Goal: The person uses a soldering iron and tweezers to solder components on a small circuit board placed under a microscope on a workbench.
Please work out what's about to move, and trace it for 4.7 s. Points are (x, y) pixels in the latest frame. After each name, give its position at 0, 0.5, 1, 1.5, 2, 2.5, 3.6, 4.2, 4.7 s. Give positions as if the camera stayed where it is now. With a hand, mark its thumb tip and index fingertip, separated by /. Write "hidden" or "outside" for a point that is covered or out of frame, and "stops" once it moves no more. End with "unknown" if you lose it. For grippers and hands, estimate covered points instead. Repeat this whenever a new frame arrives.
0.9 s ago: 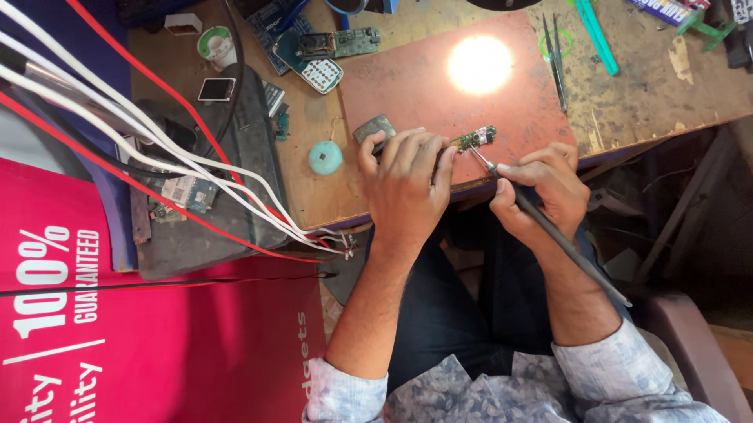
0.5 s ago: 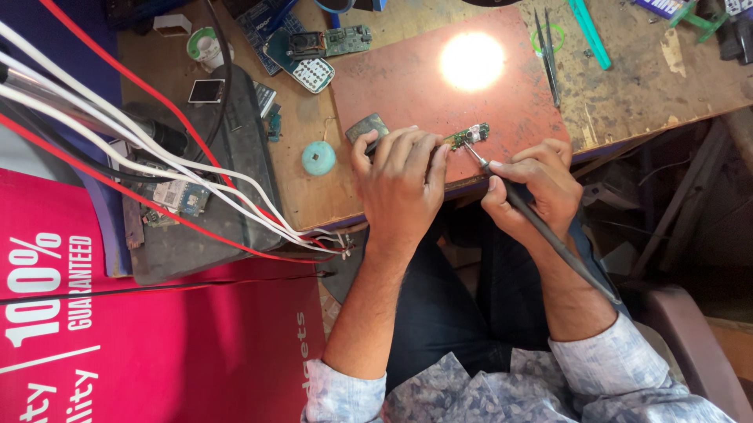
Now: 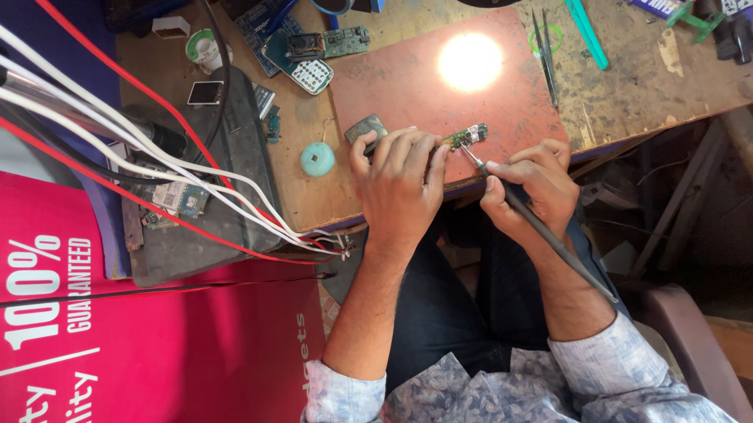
black soldering iron: (521, 207) (523, 207) (527, 205) outside outside (623, 214) (514, 200) stops
right hand: (492, 176)/(494, 168) (494, 175)/(497, 166) (501, 178)/(503, 166) outside outside (579, 166)/(589, 149) (485, 177)/(488, 160) stops

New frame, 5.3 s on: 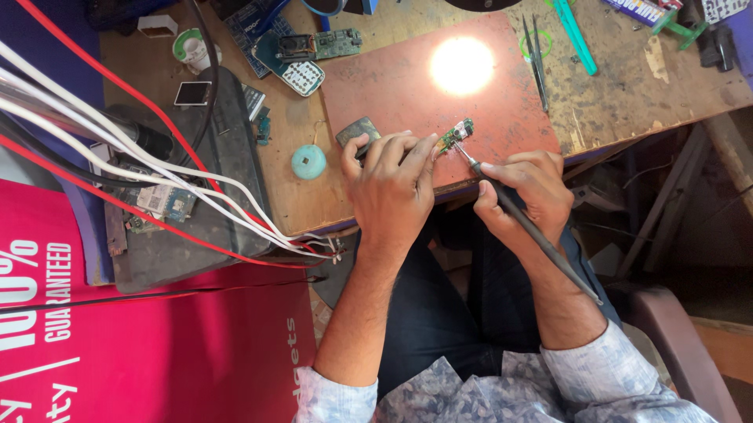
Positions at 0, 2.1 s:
left hand: (431, 153)/(435, 138) (424, 143)/(426, 121)
right hand: (485, 184)/(486, 166) outside

